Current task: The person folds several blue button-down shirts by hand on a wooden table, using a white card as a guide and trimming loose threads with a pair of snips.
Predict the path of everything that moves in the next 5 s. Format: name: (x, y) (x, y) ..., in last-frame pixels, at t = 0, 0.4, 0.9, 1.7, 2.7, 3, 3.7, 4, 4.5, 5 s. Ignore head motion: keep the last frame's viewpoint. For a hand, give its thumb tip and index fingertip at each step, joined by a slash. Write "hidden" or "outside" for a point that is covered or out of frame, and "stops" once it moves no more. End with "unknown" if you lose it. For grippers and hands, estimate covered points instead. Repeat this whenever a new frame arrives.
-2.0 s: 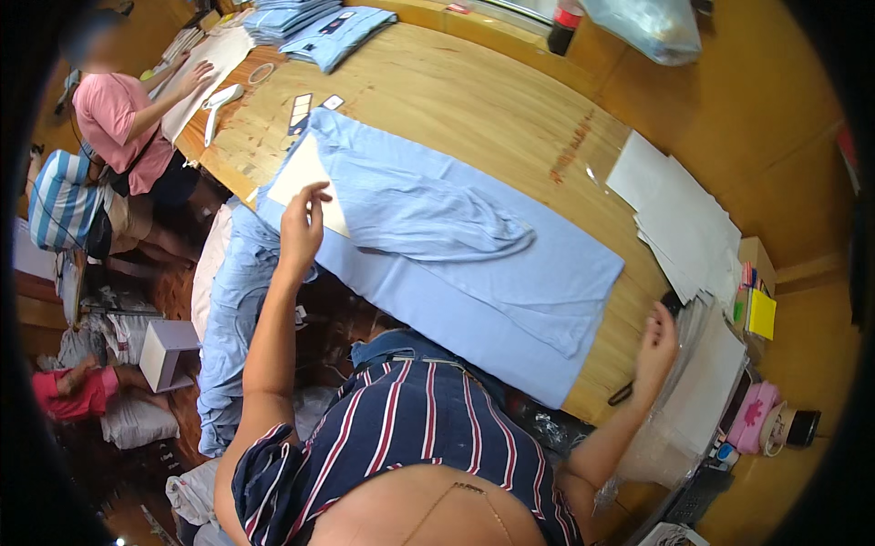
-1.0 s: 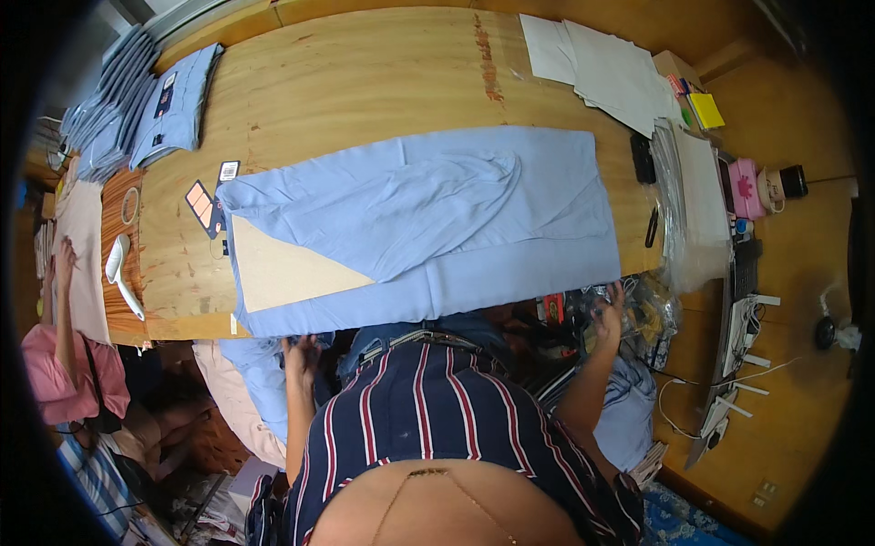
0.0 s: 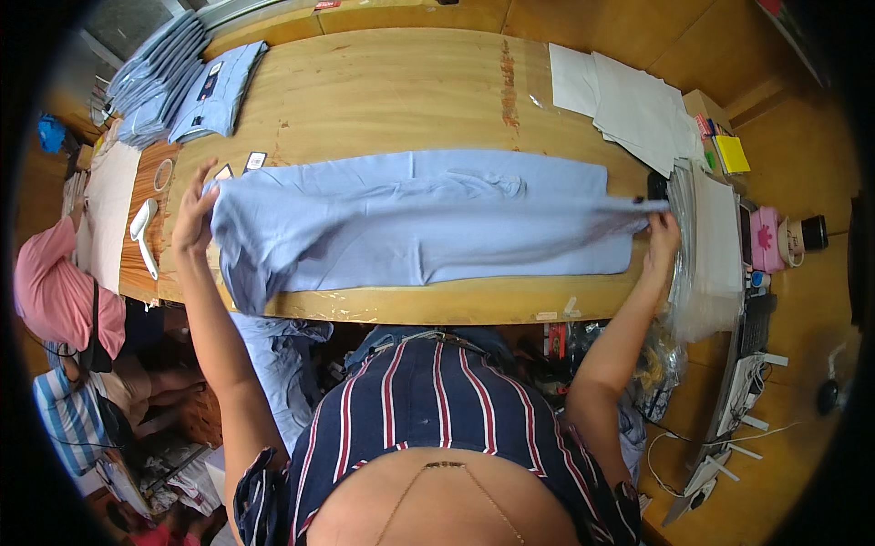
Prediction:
light blue button-down shirt: (424, 225) (425, 214) (394, 215) (383, 212) (376, 218) (378, 217) (399, 205) (426, 214) (400, 234) (388, 228)
white folding card: (286, 237) (286, 237) (286, 237) (286, 237) (286, 237) (286, 237) (270, 220) (255, 229) stops
left hand: (219, 188)/(215, 160) (276, 149)/(260, 136) (304, 244)/(292, 231) (271, 268)/(262, 244) (303, 160)/(302, 152) (277, 151)/(276, 152) (291, 232)/(284, 212) (362, 226)/(362, 195) (444, 262)/(453, 221) (473, 277)/(480, 247)
right hand: (650, 209)/(653, 201) (608, 176)/(620, 171) (494, 150)/(501, 126) (390, 66)/(416, 54) (358, 69)/(369, 54) (361, 70)/(370, 53) (549, 179)/(548, 175) (565, 219)/(556, 212) (594, 280)/(614, 283) (597, 263)/(606, 254)

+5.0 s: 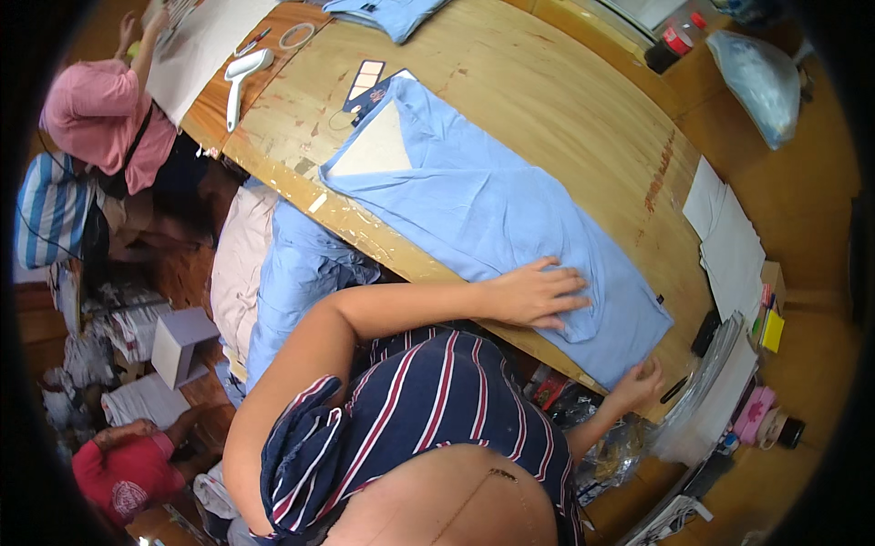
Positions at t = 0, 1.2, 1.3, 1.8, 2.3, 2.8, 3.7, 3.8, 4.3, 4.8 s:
light blue button-down shirt: (499, 225) (500, 229) (504, 236) (506, 220) (516, 231) (501, 225) (499, 248) (502, 249) (507, 252) (504, 256)
white folding card: (376, 146) (376, 146) (376, 146) (376, 146) (376, 146) (376, 146) (460, 188) (462, 189) (481, 183) (514, 179)
left hand: (562, 319)/(582, 298) (583, 330)/(611, 302) (569, 334)/(593, 315) (554, 226)/(549, 217) (548, 318)/(581, 287) (545, 334)/(576, 317) (422, 227)/(410, 213) (423, 226)/(414, 215) (437, 213)/(437, 199) (465, 182)/(468, 174)
right hand: (641, 358)/(652, 354) (634, 368)/(639, 387) (630, 372)/(636, 384) (522, 302)/(522, 277) (620, 286)/(626, 266) (627, 287)/(615, 257) (538, 165)/(534, 168) (542, 170)/(537, 172) (556, 177)/(554, 173) (581, 212)/(576, 203)

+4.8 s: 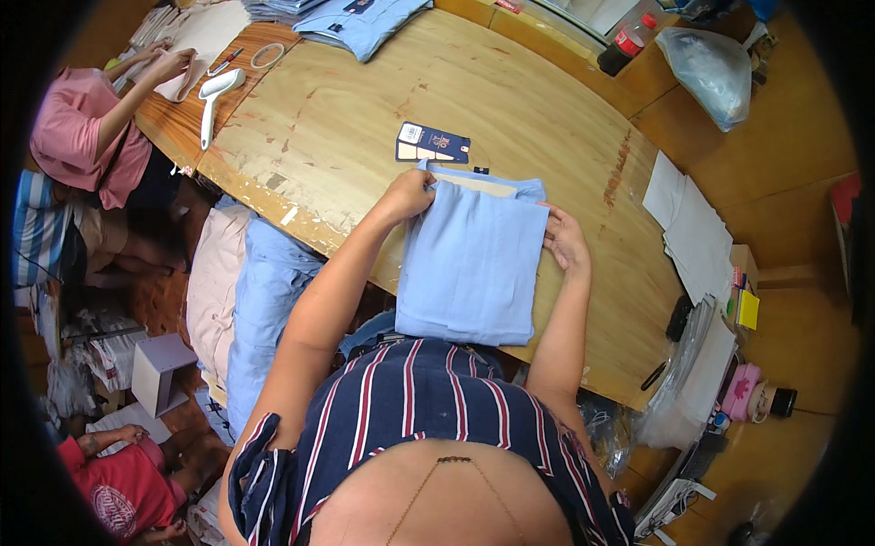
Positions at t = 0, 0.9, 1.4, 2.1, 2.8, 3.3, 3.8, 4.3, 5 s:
light blue button-down shirt: (470, 259) (463, 253) (465, 255) (463, 254) (469, 254) (512, 175) (488, 244) stops
left hand: (428, 191)/(431, 183) (422, 172)/(414, 175) (419, 177)/(417, 164) (408, 167)/(411, 168) (432, 178)/(412, 167) (468, 110)/(452, 90) (406, 311)/(421, 302) (462, 287)/(483, 257) (507, 227)/(526, 210)
right hand: (543, 211)/(537, 204) (532, 184)/(535, 178) (524, 308)/(538, 304) (548, 211)/(547, 202) (534, 189)/(541, 190) (615, 160)/(619, 153) (533, 339)/(523, 330) (519, 264)/(507, 253) (514, 270)/(521, 272)

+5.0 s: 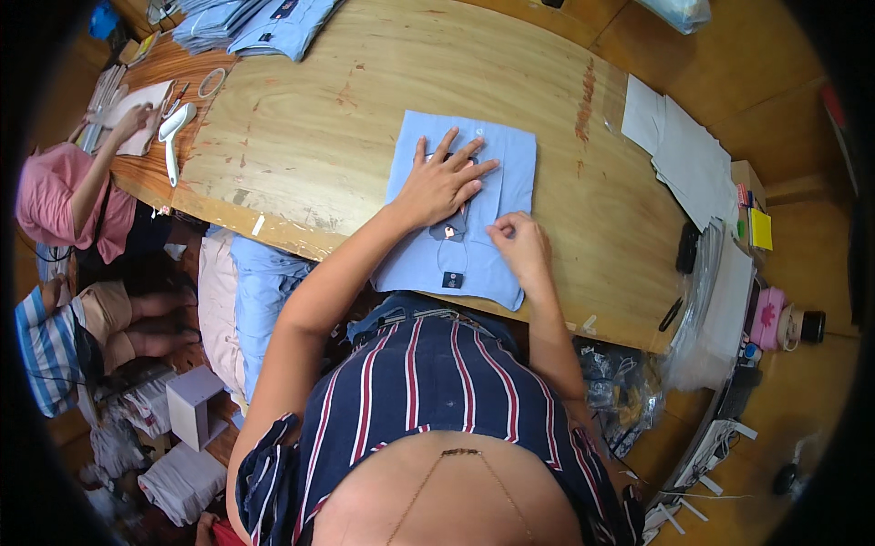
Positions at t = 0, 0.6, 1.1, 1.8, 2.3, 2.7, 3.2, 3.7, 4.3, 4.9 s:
light blue button-down shirt: (461, 207) (460, 209) (429, 192) (288, 20) stops
light blue button-down shirt: hidden hidden hidden hidden hidden (510, 519) (510, 493) (508, 491) (630, 501) (467, 482)
left hand: (473, 183)/(490, 161) (392, 243)/(370, 208) (377, 240)/(358, 197) (241, 50)/(238, 44) (285, 12)/(260, 20) (427, 33)/(391, 12) (608, 192)/(596, 153) (603, 321)/(618, 284) (564, 447)/(573, 445) (197, 457)/(162, 440)
right hand: (492, 226)/(501, 228) (520, 260)/(518, 250) (499, 244)/(495, 223) (303, 41)/(317, 27) (372, 98)/(394, 73) (540, 482)/(544, 484) (405, 508)/(391, 503) (395, 512)/(388, 509) (527, 485)/(550, 482) (618, 412)/(625, 409)

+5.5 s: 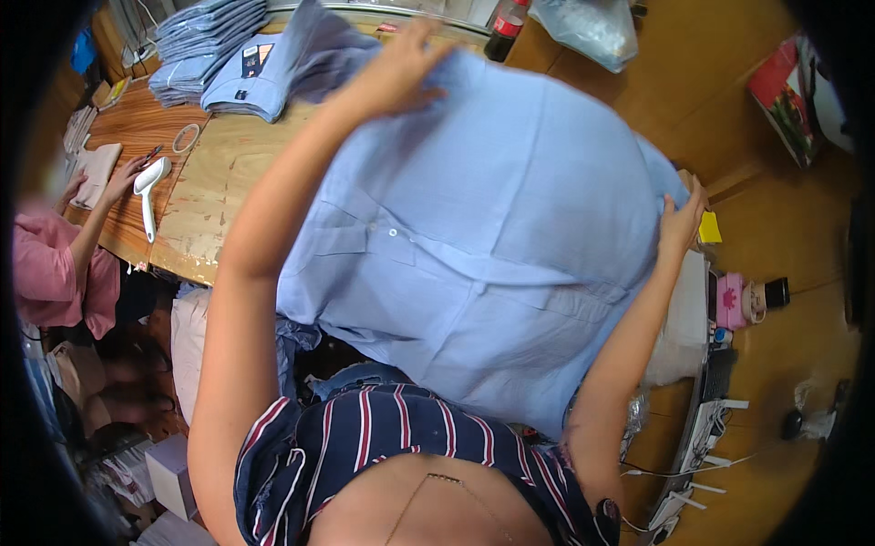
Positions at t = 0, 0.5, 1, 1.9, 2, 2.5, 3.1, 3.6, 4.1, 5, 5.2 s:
light blue button-down shirt: (485, 246) (460, 253) (469, 248) (460, 249) (456, 249) (459, 251) (466, 246) (460, 248) (448, 247) (446, 239) (449, 239)
black thread snips: (639, 331) (639, 331) (642, 326) (453, 242) (463, 239) (444, 236) (641, 332) (650, 317) (374, 254) (408, 207) (394, 240)
left hand: (426, 105)/(424, 67) (396, 184)/(388, 158) (423, 237)/(429, 230) (424, 223)/(422, 223) (418, 223)/(416, 225) (411, 219)/(408, 221) (332, 257)/(330, 252) (357, 264)/(353, 258) (349, 251)/(344, 250) (354, 200)/(358, 212) (356, 198)/(359, 211)
right hand: (678, 204)/(696, 190) (588, 248)/(601, 238) (634, 329)/(641, 335) (452, 253)/(458, 239) (460, 251)/(466, 237) (448, 244)/(452, 232) (635, 288)/(646, 283) (646, 322)/(652, 323) (382, 260)/(384, 250) (393, 223)/(403, 206) (392, 256)/(400, 236)

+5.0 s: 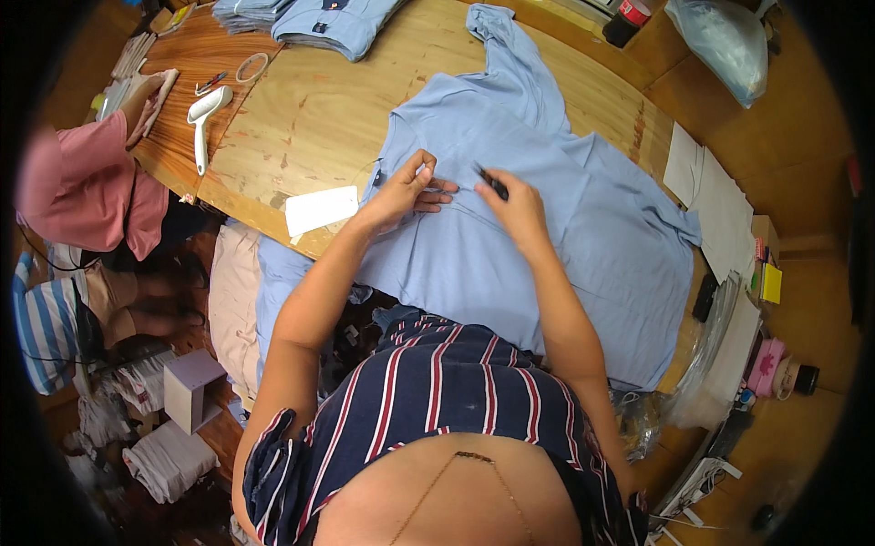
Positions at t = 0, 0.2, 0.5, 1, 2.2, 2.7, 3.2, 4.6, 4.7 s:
light blue button-down shirt: (526, 225) (530, 225) (530, 224) (526, 228) (531, 236) (536, 243) (542, 250) (526, 234) (535, 242)
black thread snips: (492, 182) (469, 214) (463, 209) (499, 202) (484, 198) (488, 200) (695, 344) hidden hidden
left hand: (432, 163)/(434, 176) (434, 161)/(435, 176) (434, 163)/(435, 175) (435, 319)/(439, 308) (423, 202)/(423, 195) (366, 313)/(360, 307) (439, 268)/(427, 246) (423, 108)/(415, 90) (395, 95)/(387, 78)
right hand: (472, 195)/(485, 178) (464, 230)/(476, 210) (461, 225)/(472, 207) (491, 209)/(502, 200) (471, 202)/(477, 207) (475, 205)/(479, 205) (687, 336)/(694, 345) (672, 246)/(671, 234) (687, 261)/(693, 248)

